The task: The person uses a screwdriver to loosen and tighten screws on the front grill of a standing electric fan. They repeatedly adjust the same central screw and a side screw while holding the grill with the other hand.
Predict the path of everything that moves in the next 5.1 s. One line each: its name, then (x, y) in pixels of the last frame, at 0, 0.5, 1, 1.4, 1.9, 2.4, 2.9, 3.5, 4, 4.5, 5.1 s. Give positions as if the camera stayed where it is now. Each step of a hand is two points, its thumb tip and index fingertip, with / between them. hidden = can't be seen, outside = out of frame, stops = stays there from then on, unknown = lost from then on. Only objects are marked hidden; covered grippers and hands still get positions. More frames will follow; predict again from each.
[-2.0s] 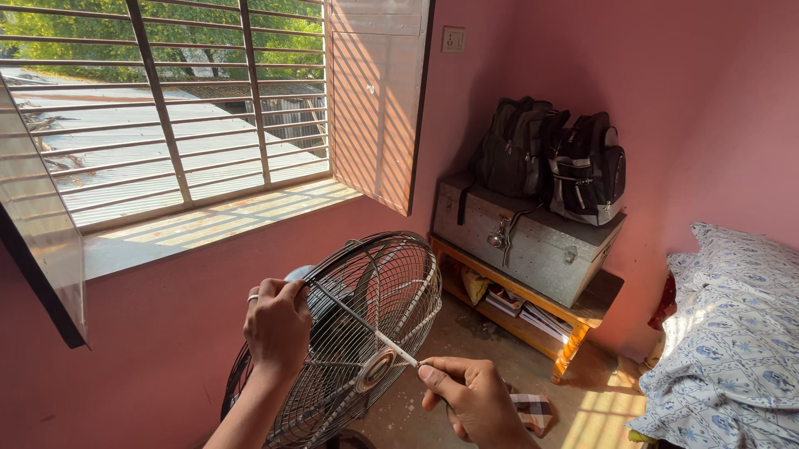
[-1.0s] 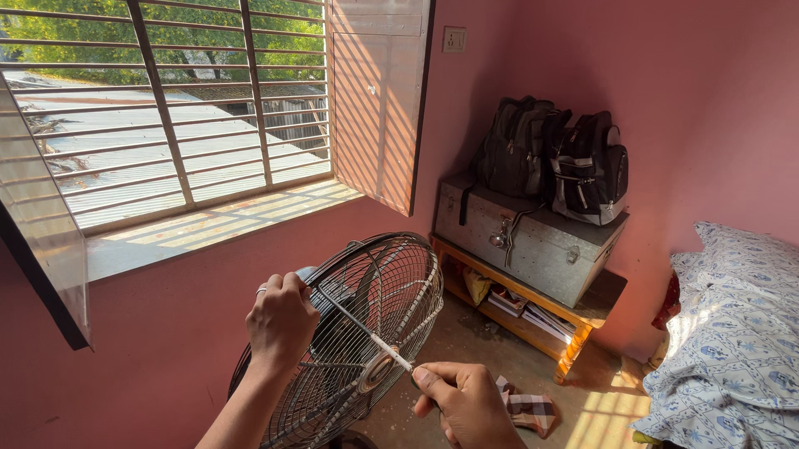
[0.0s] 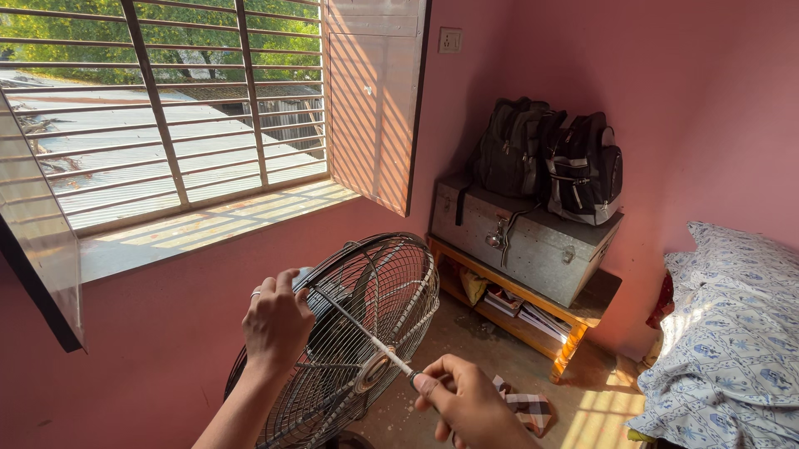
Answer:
left hand: (305, 289)/(292, 275) (303, 288)/(303, 281) (311, 289)/(302, 278) (308, 289)/(298, 293) (309, 290)/(298, 275) (305, 290)/(300, 281) (307, 289)/(300, 283) (307, 290)/(301, 285) (308, 290)/(301, 281) stops
right hand: (422, 379)/(426, 390) (421, 374)/(419, 383) (431, 370)/(420, 378) (427, 370)/(419, 380) (430, 371)/(420, 384) (424, 379)/(413, 382) (417, 377)/(416, 372) (417, 380)/(418, 368) (442, 371)/(438, 379) (423, 385)/(425, 377) (420, 374)/(427, 387)

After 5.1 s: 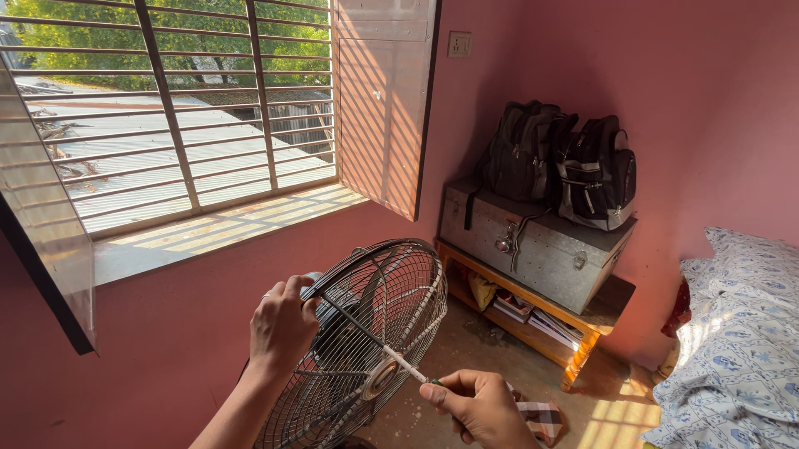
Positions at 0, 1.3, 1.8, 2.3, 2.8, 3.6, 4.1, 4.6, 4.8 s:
green-handled screwdriver: (393, 354) (313, 266) (308, 269) (291, 316) (295, 340) (302, 351) (312, 349) stops
round wire front fan grill: (375, 362) (375, 357) (351, 340) (346, 340) (350, 332) (347, 327) (349, 321) (356, 319) (356, 320)
left hand: (315, 298)/(306, 283) (327, 302)/(318, 286) (332, 307)/(326, 294) (324, 312)/(338, 303) (334, 311)/(343, 316) (331, 317)/(338, 320) (329, 315)/(335, 316) (325, 328)/(337, 320) (330, 348)/(341, 314)
right hand: (426, 384)/(433, 397) (343, 300)/(358, 297) (344, 299)/(353, 287) (349, 303)/(354, 294) (346, 316)/(353, 304) (343, 323)/(348, 313) (343, 322)/(350, 313) (344, 317)/(350, 311) (349, 316)/(350, 312)

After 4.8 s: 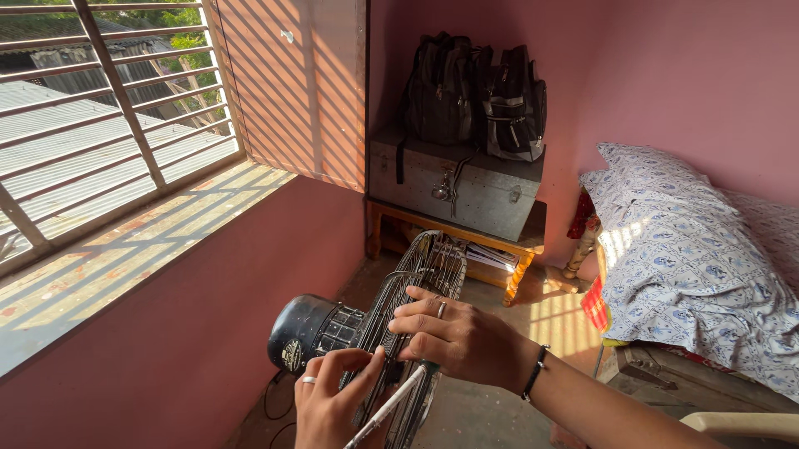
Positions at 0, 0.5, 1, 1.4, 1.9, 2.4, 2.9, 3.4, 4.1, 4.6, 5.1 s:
green-handled screwdriver: (383, 412) (380, 413) (384, 415) (374, 417) (355, 417) (416, 421) (423, 429) (445, 405) (436, 407) (424, 408) (406, 415)
round wire front fan grill: (415, 355) (416, 355) (419, 358) (419, 360) (419, 365) (448, 404) (450, 402) (454, 404) (448, 409) (439, 400) (427, 412)
left hand: (386, 397)/(386, 351) (389, 387)/(386, 354) (386, 388)/(382, 350) (380, 360)/(378, 347) (380, 360)/(377, 346) (373, 362)/(374, 351) (417, 393)/(408, 367) (405, 398)/(399, 390) (403, 388)/(395, 379) (399, 389)/(381, 395) (398, 395)/(396, 365)
right hand: (409, 355)/(415, 352) (406, 354)/(414, 351) (416, 359)/(424, 351) (413, 370)/(413, 351) (417, 365)/(405, 353) (431, 377)/(431, 364) (441, 380)/(434, 365) (440, 383)/(429, 363) (436, 373)/(425, 360) (433, 371)/(422, 362) (433, 365)/(419, 359)

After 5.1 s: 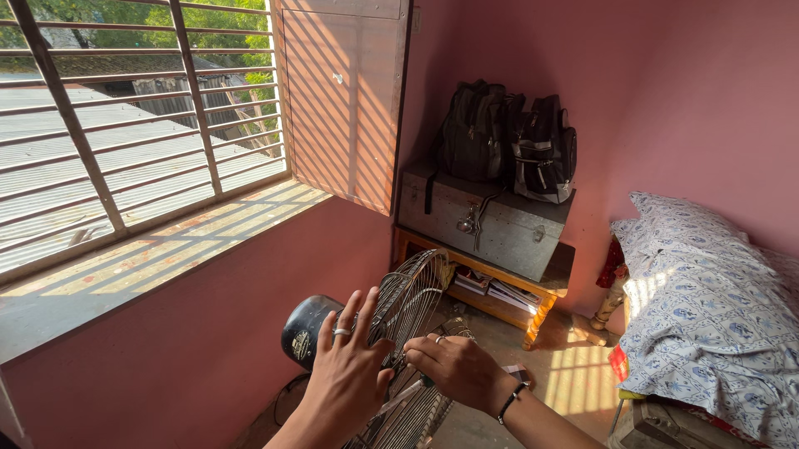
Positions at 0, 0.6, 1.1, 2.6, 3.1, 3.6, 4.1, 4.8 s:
green-handled screwdriver: (395, 402) (397, 393) (398, 394) (422, 316) (422, 320) (424, 343) stops
round wire front fan grill: (415, 402) (405, 396) (400, 392) (397, 418) (393, 424) stops
left hand: (389, 379)/(391, 353) (377, 376)/(369, 386) (369, 365)/(366, 356) (364, 404)/(359, 401) (369, 404)/(363, 412) (370, 405)/(364, 411) (376, 416)/(368, 421) (400, 377)/(396, 380)
right hand: (425, 361)/(413, 354) (417, 362)/(408, 355) (411, 363)/(405, 358) (414, 367)/(416, 368) (401, 375)/(403, 380) (405, 376)/(405, 364) (420, 371)/(413, 375) (415, 371)/(410, 377)

